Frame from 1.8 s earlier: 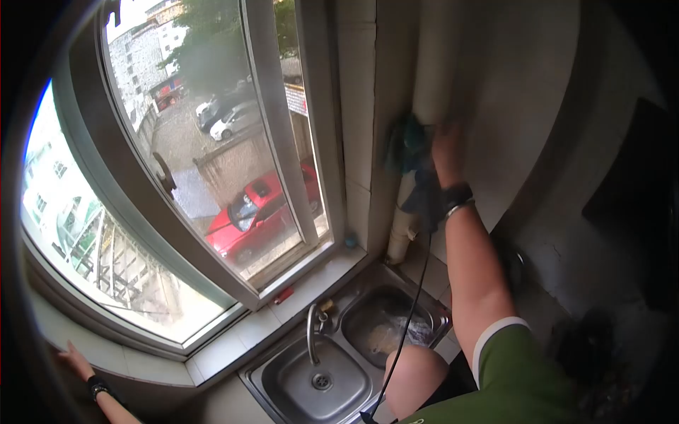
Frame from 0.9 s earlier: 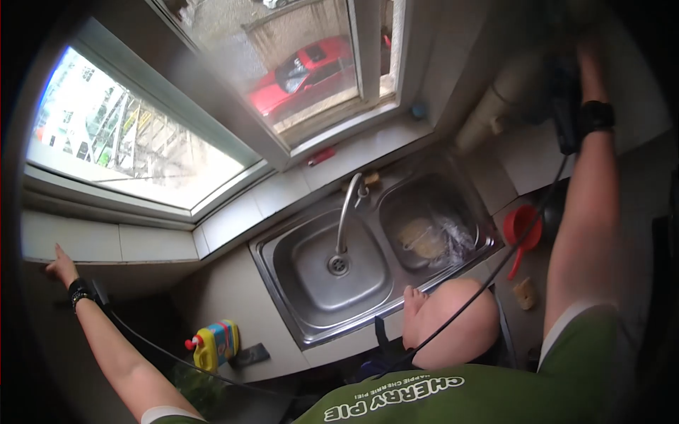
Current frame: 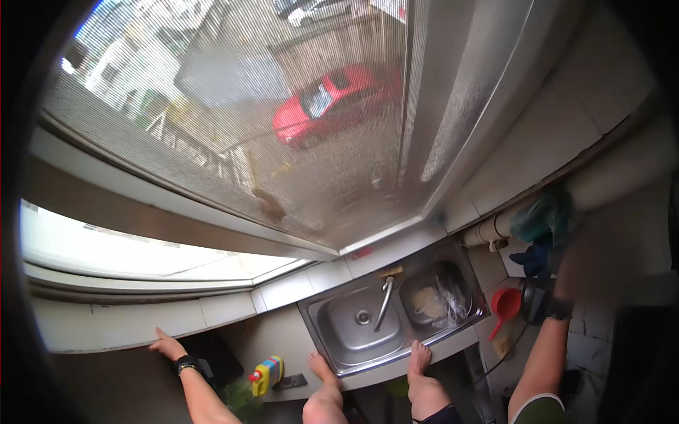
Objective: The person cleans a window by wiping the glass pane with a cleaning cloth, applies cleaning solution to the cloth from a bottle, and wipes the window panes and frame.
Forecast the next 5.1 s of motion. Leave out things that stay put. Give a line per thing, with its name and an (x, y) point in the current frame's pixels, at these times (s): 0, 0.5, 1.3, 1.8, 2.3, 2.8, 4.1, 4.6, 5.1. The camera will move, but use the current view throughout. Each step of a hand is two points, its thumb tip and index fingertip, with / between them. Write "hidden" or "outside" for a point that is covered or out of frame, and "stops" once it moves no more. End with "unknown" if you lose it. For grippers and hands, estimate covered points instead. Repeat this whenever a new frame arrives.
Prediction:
dark blue cleaning cloth: (536, 258) (513, 301) hidden hidden hidden hidden hidden hidden hidden
left hand: (155, 326)/(151, 339) (174, 342)/(158, 341) (119, 373)/(118, 352) unknown
right hand: (578, 236)/(576, 233) (534, 295)/(525, 287) unknown

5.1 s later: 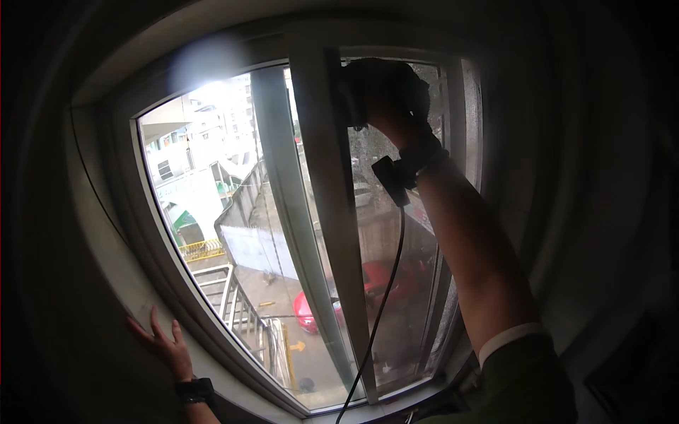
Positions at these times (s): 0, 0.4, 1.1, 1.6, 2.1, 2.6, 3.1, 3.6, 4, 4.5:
dark blue cleaning cloth: (382, 87) (391, 165) (403, 93) (447, 87) (477, 145) (458, 87) (428, 162) (447, 259) (420, 344) (413, 399)
left hand: (167, 324)/(149, 309) (167, 324)/(149, 309) (162, 324)/(147, 310) (161, 325)/(147, 311) (159, 324)/(145, 311) (162, 324)/(146, 311) (164, 322)/(147, 310) (166, 321)/(150, 308) (264, 361)/(255, 342) (385, 390)/(390, 389)
right hand: (364, 107)/(365, 108) (371, 164)/(371, 169) (373, 82)/(387, 83) (424, 72)/(425, 75) (464, 136)/(466, 135) (426, 79)/(426, 74) (416, 162)/(415, 158) (428, 258)/(425, 256) (415, 350)/(409, 341) (429, 398)/(422, 397)

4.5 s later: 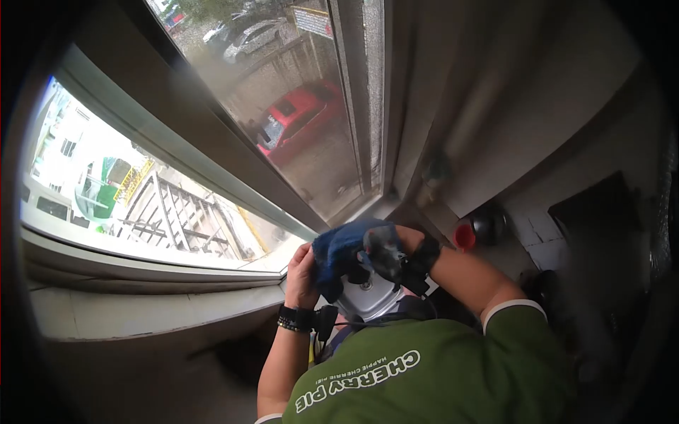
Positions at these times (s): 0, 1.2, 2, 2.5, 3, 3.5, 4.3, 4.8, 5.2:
dark blue cleaning cloth: (350, 252) outside (264, 23) (258, 103) hidden (268, 120) hidden hidden hidden
left hand: (315, 247)/(321, 242) (94, 321)/(74, 328) (92, 314)/(71, 313) (91, 315)/(77, 313) (90, 315)/(77, 313) (95, 318)/(81, 315) stops
right hand: (368, 250)/(359, 250) outside (236, 24)/(250, 2) (252, 105)/(249, 88) unknown

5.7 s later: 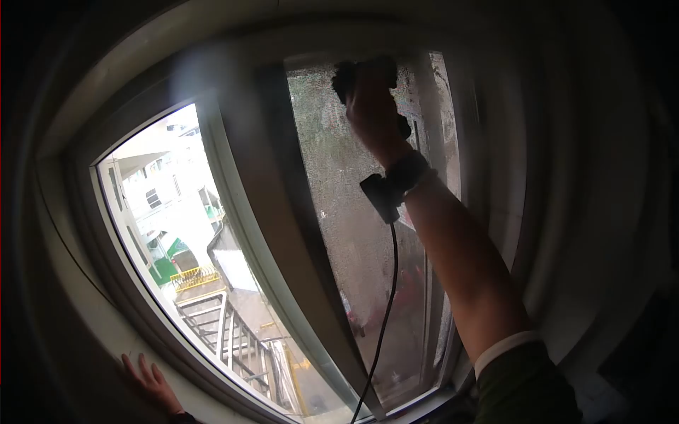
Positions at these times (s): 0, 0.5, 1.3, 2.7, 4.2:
dark blue cleaning cloth: (364, 81) (316, 90) (433, 127) (364, 254) (370, 326)
right hand: (349, 89)/(359, 69) (300, 98)/(300, 89) (433, 114)/(432, 114) (351, 258)/(342, 245) (356, 325)/(362, 314)

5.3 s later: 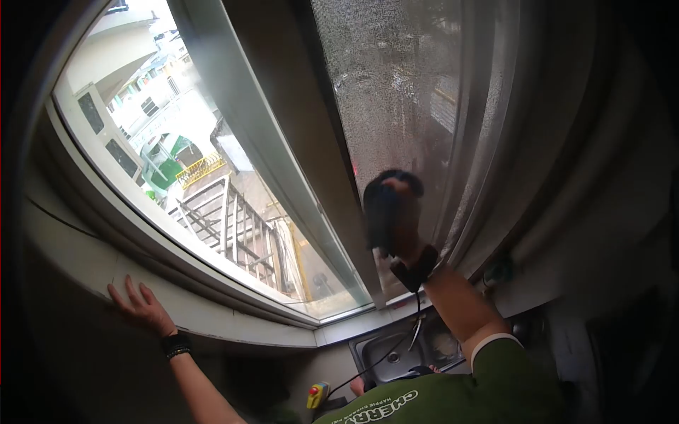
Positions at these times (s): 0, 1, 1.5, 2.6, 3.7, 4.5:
dark blue cleaning cloth: (388, 204) (478, 59) (449, 182) (441, 84) outside outside
right hand: (367, 198)/(377, 178) (477, 50)/(494, 42) (442, 176)/(440, 172) (437, 76)/(438, 60) outside outside

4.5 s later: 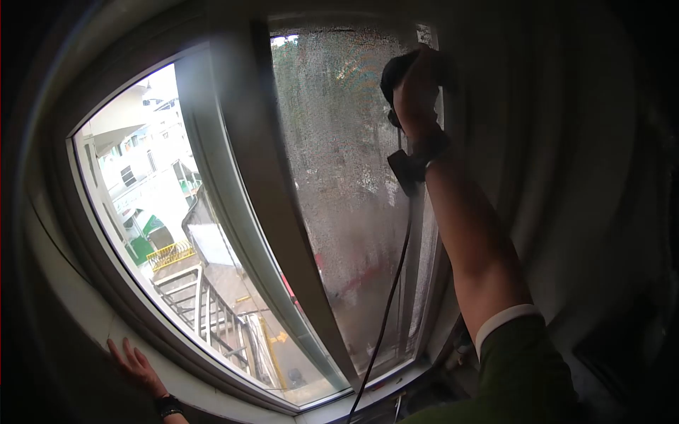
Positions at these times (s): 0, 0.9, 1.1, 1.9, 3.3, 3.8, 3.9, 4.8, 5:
dark blue cleaning cloth: (412, 74) (437, 93) (416, 56) (426, 115) (414, 56) (416, 121) (418, 143) (433, 318) (422, 331)
right hand: (407, 73)/(417, 50) (441, 98)/(444, 80) (424, 51)/(429, 37) (432, 107)/(434, 93) (386, 56)/(390, 44) (400, 134)/(406, 107) (408, 152)/(414, 125) (441, 308)/(424, 301) (432, 318)/(416, 311)

